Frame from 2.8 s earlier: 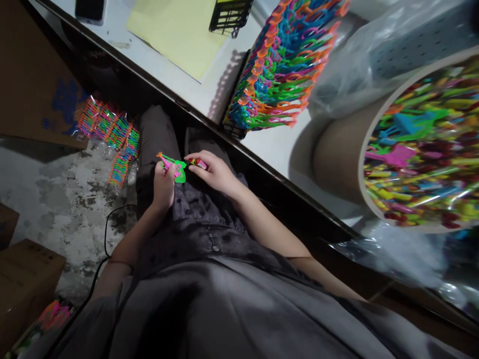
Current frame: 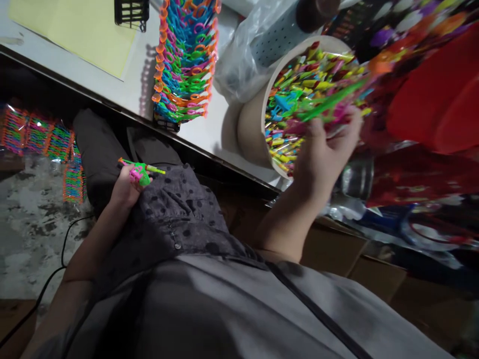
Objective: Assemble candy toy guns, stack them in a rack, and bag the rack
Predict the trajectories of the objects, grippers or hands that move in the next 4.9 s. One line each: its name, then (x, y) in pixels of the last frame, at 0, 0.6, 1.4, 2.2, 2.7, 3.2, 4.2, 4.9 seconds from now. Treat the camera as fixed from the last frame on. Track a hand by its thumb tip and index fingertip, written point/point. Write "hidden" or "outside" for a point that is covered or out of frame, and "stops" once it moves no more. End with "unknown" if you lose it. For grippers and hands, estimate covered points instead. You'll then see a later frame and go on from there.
green and pink plastic toy guns: (138, 175) (149, 186) (147, 187) (145, 182) (157, 195) (161, 194) (152, 161) (133, 130)
green and pink plastic toy guns: (335, 104) (149, 170) (145, 173) (154, 173) (204, 128) (191, 127) (188, 122) (189, 122)
left hand: (134, 164)/(141, 165) (133, 166)/(148, 167) (149, 171)/(142, 170) (154, 180)/(144, 171) (161, 212)/(168, 197) (165, 202)/(166, 200) (139, 168)/(136, 160) (137, 145)/(129, 134)
right hand: (299, 126)/(308, 116) (154, 172)/(151, 166) (158, 174)/(161, 170) (162, 179)/(165, 175) (191, 127)/(188, 123) (183, 130)/(184, 124) (177, 129)/(181, 128) (177, 128)/(180, 127)

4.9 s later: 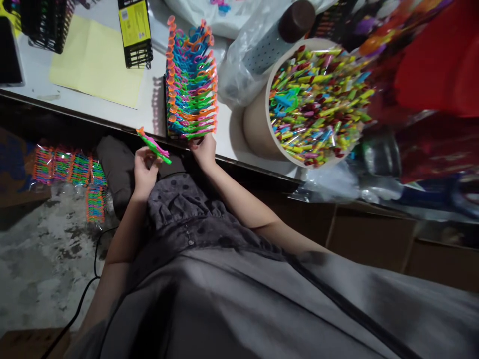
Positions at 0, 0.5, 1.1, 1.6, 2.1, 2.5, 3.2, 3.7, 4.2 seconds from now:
green and pink plastic toy guns: (154, 148) (166, 132) (178, 139) hidden hidden hidden hidden hidden hidden
black rack of colorful toy guns: (192, 88) (192, 88) (188, 89) (189, 84) (191, 78) (188, 79) (188, 83) (193, 83) (196, 88)
left hand: (160, 159)/(151, 151) (169, 139)/(161, 133) (169, 142)/(161, 136) unknown

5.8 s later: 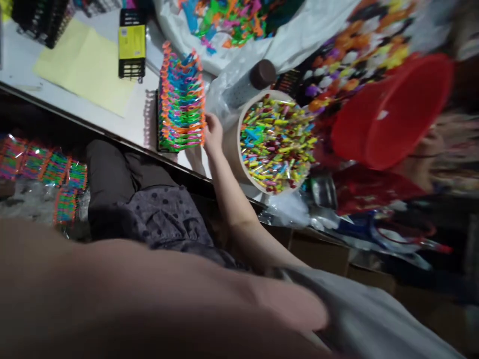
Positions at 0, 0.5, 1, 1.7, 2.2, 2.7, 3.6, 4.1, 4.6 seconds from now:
clear plastic bag: hidden hidden (196, 39) (103, 163) (109, 174) (118, 165) (111, 169) (109, 160) (125, 26)

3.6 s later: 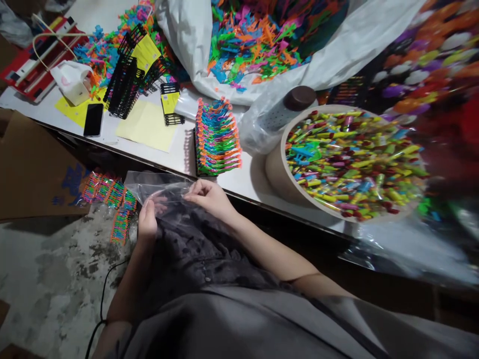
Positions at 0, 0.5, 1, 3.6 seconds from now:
black rack of colorful toy guns: (218, 139) (218, 139) (218, 139) (206, 217)
clear plastic bag: (159, 191) (158, 184) (172, 109) (197, 161)
right hand: (183, 196)/(197, 196) (167, 224)/(184, 212) (236, 80)/(201, 110) (225, 177)/(227, 175)

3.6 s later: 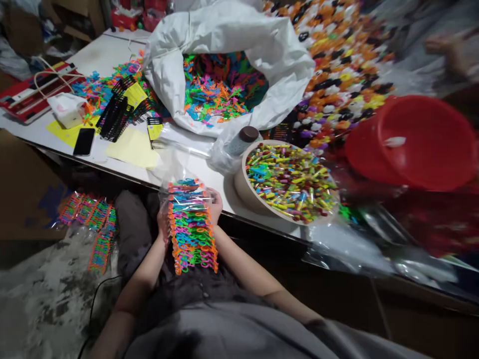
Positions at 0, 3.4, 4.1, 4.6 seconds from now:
black rack of colorful toy guns: (192, 227) (180, 234) (178, 232) (197, 223)
clear plastic bag: (182, 177) (169, 183) (167, 179) (180, 177)
right hand: (206, 191)/(207, 190) (184, 207)/(191, 191) (195, 199)/(196, 198) (200, 199)/(206, 193)

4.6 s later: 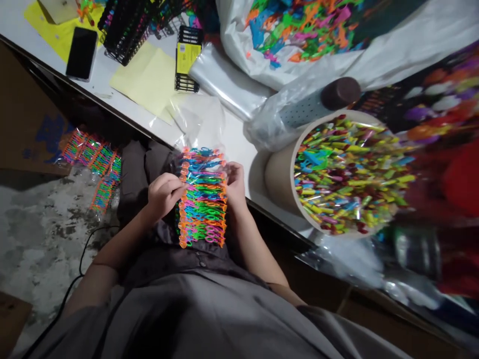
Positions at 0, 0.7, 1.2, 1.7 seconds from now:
black rack of colorful toy guns: (203, 198) (203, 197) (196, 201) (191, 199)
clear plastic bag: (199, 140) (195, 140) (193, 147) (189, 164)
left hand: (187, 185)/(184, 186) (184, 191)/(180, 191) (170, 213)/(171, 214) (167, 222)/(166, 223)
right hand: (216, 173)/(225, 166) (226, 161)/(227, 167) (222, 197)/(227, 201) (216, 202)/(221, 204)

